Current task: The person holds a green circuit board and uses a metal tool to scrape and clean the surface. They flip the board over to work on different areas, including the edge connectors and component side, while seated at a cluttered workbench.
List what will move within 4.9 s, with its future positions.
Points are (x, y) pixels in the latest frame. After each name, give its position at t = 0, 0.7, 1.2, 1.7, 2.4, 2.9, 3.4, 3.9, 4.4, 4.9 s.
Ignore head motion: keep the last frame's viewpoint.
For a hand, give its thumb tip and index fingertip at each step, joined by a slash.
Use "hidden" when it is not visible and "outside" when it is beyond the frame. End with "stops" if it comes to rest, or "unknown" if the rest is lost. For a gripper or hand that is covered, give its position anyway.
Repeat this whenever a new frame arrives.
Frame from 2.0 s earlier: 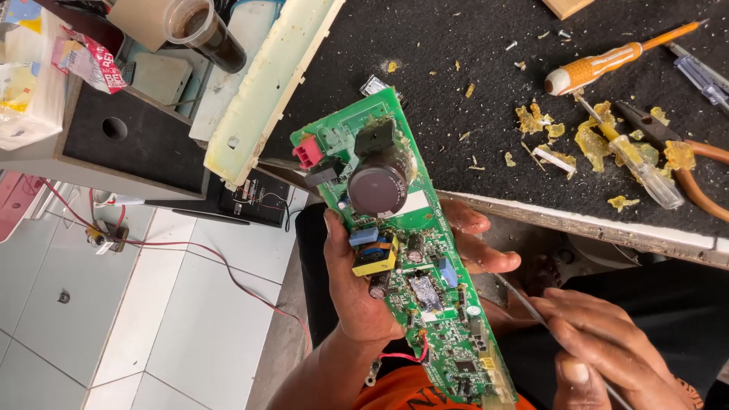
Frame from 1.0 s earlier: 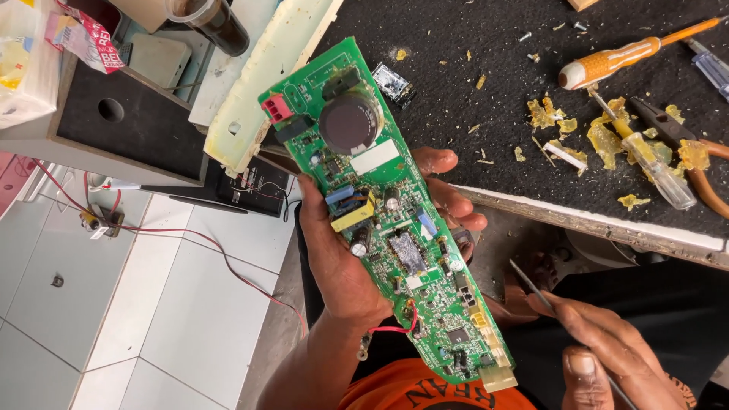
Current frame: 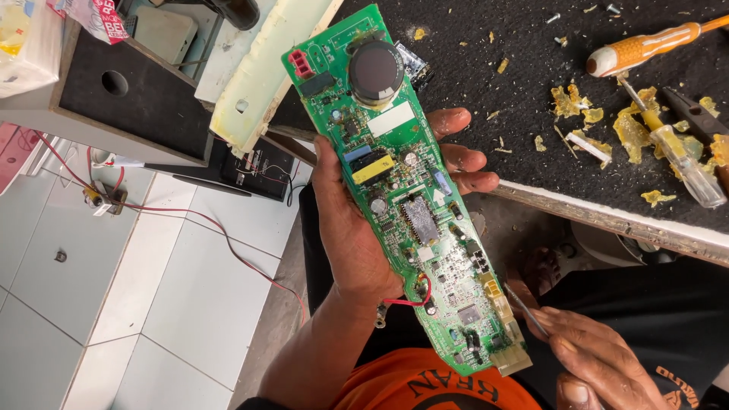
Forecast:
long green circuit board: (410, 199) (434, 207) (459, 202) (541, 234) (539, 289) (550, 287) (537, 292) (517, 249) (541, 283) (562, 300)
long thin screwdriver with clear handle: (581, 371) (621, 308) hidden hidden outside outside outside outside (617, 394) outside
left hand: (325, 141)/(442, 122) (307, 171)/(413, 97) (359, 178)/(424, 132) (428, 278)/(482, 318) (491, 300)/(542, 241) (577, 319)/(595, 322) (562, 331)/(583, 323) (535, 291)/(524, 286) (548, 313)/(566, 238) (540, 304)/(573, 242)
right hand: (575, 384)/(557, 337) (592, 329)/(624, 274) unknown

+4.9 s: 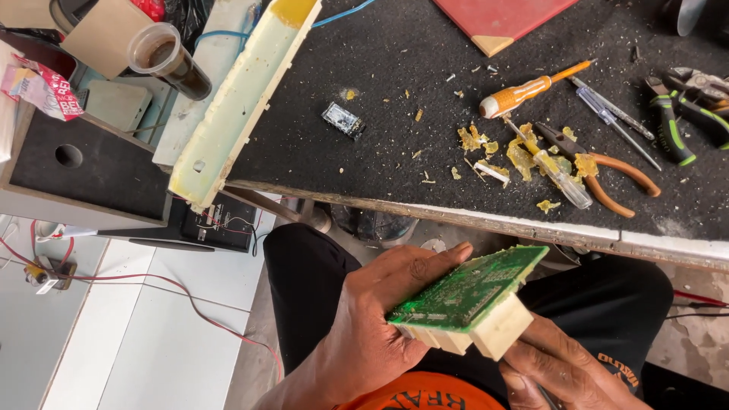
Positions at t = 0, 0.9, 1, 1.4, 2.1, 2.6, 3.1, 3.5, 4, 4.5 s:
long green circuit board: (467, 296) (473, 305) (475, 307) (484, 314) (484, 317) (486, 320) (488, 320) (485, 314) (471, 310) (465, 305)
long thin screwdriver with clear handle: (547, 396) (548, 402) (550, 402) (564, 402) outside outside (566, 409) outside (544, 407) (533, 406)
left hand: (456, 303)/(465, 249) (463, 309)/(466, 258) (465, 310)/(468, 261) (469, 318)/(472, 270) (461, 311)/(476, 270) (471, 313)/(476, 269) (474, 322)/(477, 273) (480, 324)/(476, 272) (471, 348)/(466, 276) (457, 314)/(465, 275)
right hand: (514, 384)/(492, 334) (517, 387)/(496, 339) (520, 387)/(499, 342) (596, 342)/(523, 309) (531, 397)/(527, 322) (575, 384)/(525, 324) (531, 372)/(499, 340) (520, 365)/(491, 352) (517, 372)/(495, 348) (503, 371)/(489, 342)

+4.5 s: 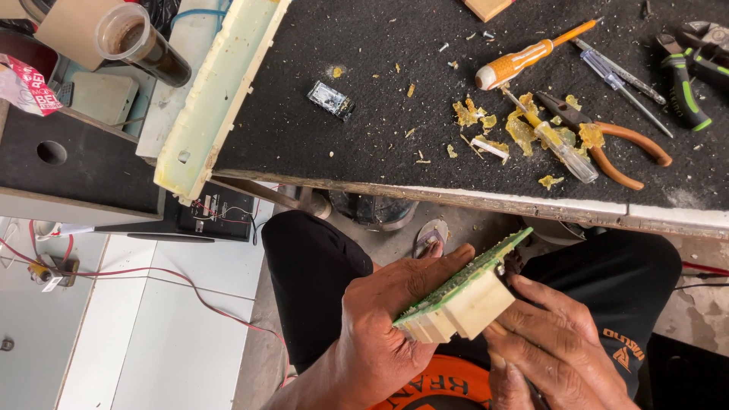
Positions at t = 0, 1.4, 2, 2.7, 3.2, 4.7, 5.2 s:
long green circuit board: (462, 290) (456, 283) (476, 292) (450, 286) (441, 297) (496, 322) (490, 315)
long thin screwdriver with clear handle: (535, 393) (579, 384) (588, 385) (602, 380) (583, 388) (676, 399) (648, 365)
left hand: (454, 300)/(462, 258) (459, 299)/(461, 253) (432, 308)/(467, 257) (461, 331)/(452, 326) (453, 347)/(468, 342) (466, 360)/(483, 324) (463, 365)/(462, 345)
right hand: (504, 357)/(489, 326) (522, 349)/(510, 319) (514, 341)/(507, 328) (541, 366)/(524, 342) (537, 394)/(515, 357) (592, 399)/(565, 367) (562, 366)/(538, 347)

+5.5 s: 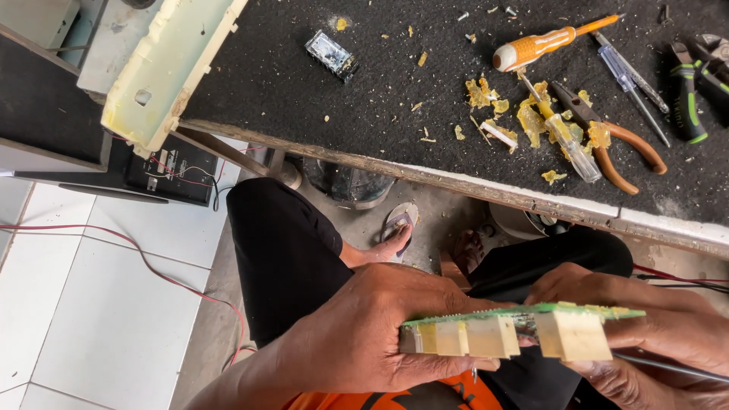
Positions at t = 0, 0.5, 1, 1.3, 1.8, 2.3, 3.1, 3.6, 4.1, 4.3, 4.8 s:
long green circuit board: (515, 325) (527, 333) (525, 317) (530, 305) (579, 98) outside (646, 51) (621, 60) (615, 44) (621, 48) (664, 59)
long thin screwdriver with clear handle: (672, 367) (688, 365) (697, 340) (701, 338) outside outside outside hidden outside outside outside
left hand: (476, 360)/(499, 324) (474, 360)/(513, 300) (469, 338)/(514, 281) (444, 315)/(516, 262) (558, 178)/(540, 163) (626, 131)/(583, 116) (625, 119)/(615, 69) (614, 122)/(632, 50) (633, 118)/(632, 77) (637, 121)/(650, 68) (648, 119)/(661, 49)
right hand: (575, 360)/(550, 349) (609, 372)/(563, 350) (586, 331)/(548, 317) (571, 301)/(541, 303) (644, 172)/(633, 146) outside/(713, 101) outside outside outside outside outside

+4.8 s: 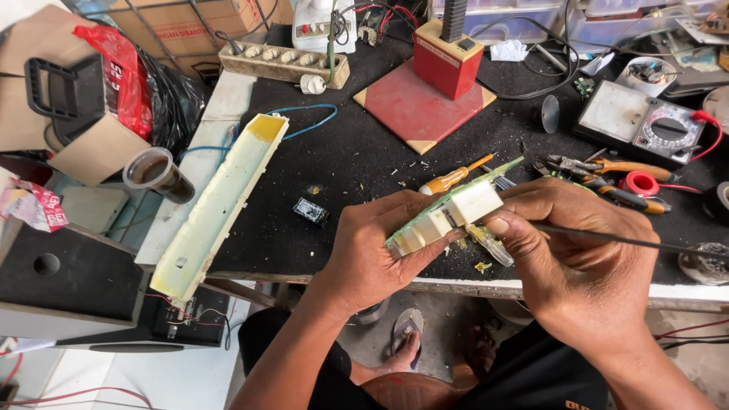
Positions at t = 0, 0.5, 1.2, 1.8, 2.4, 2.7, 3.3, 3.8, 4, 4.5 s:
long green circuit board: (450, 210) (466, 208) (468, 215) (454, 208) (432, 206) (431, 209) (432, 204) (399, 209) (400, 211) (310, 200)
long thin screwdriver with clear handle: (638, 241) (630, 211) (636, 242) (662, 213) (632, 217) (630, 217) (598, 289) (593, 332) (588, 331) (502, 329)
left hand: (457, 237)/(447, 206) (459, 234)/(460, 195) (458, 234)/(461, 191) (458, 226)/(458, 191) (451, 228)/(453, 211) (445, 229)/(449, 213) (441, 226)/(441, 200) (420, 229)/(428, 213) (418, 231)/(426, 215) (335, 204)/(360, 180)
right hand: (490, 211)/(490, 226) (477, 206)/(483, 227) (510, 204)/(505, 218) (491, 195)/(492, 211) (491, 210)/(478, 212) (490, 209)/(483, 215) (473, 233)/(461, 236) (455, 246)/(433, 245) (449, 253)/(426, 244) (483, 345)/(469, 306)

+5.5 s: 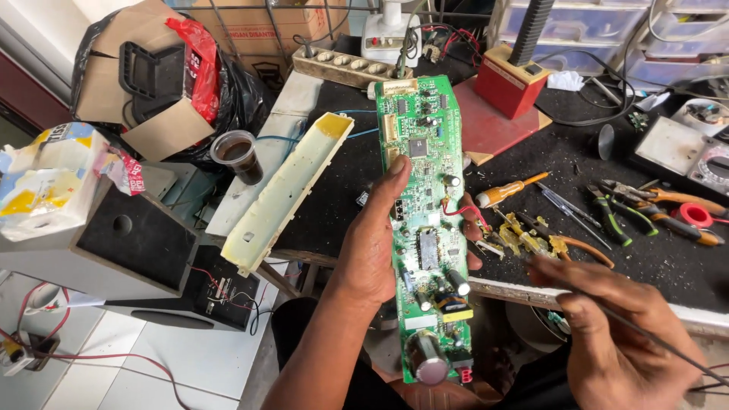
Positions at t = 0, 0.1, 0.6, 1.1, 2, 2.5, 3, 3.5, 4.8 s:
long thin screwdriver with clear handle: (644, 333) (635, 333) (543, 343) (518, 337) (516, 298) (518, 272) (532, 285) (528, 285) (519, 282)
left hand: (406, 163)/(464, 184) (407, 166)/(477, 196) (439, 168)/(440, 161) (439, 178)/(443, 184) (444, 213)/(442, 165) (445, 214)/(454, 199) (443, 214)/(454, 199) (443, 214)/(434, 163) (444, 216)/(436, 170)
right hand: (574, 298)/(569, 277) (563, 290)/(545, 278) (532, 292)/(516, 276) (495, 321)/(490, 292) (511, 259)/(489, 235) (523, 253)/(513, 252) (482, 240)/(466, 226) (481, 241)/(462, 225) (479, 245)/(458, 223)

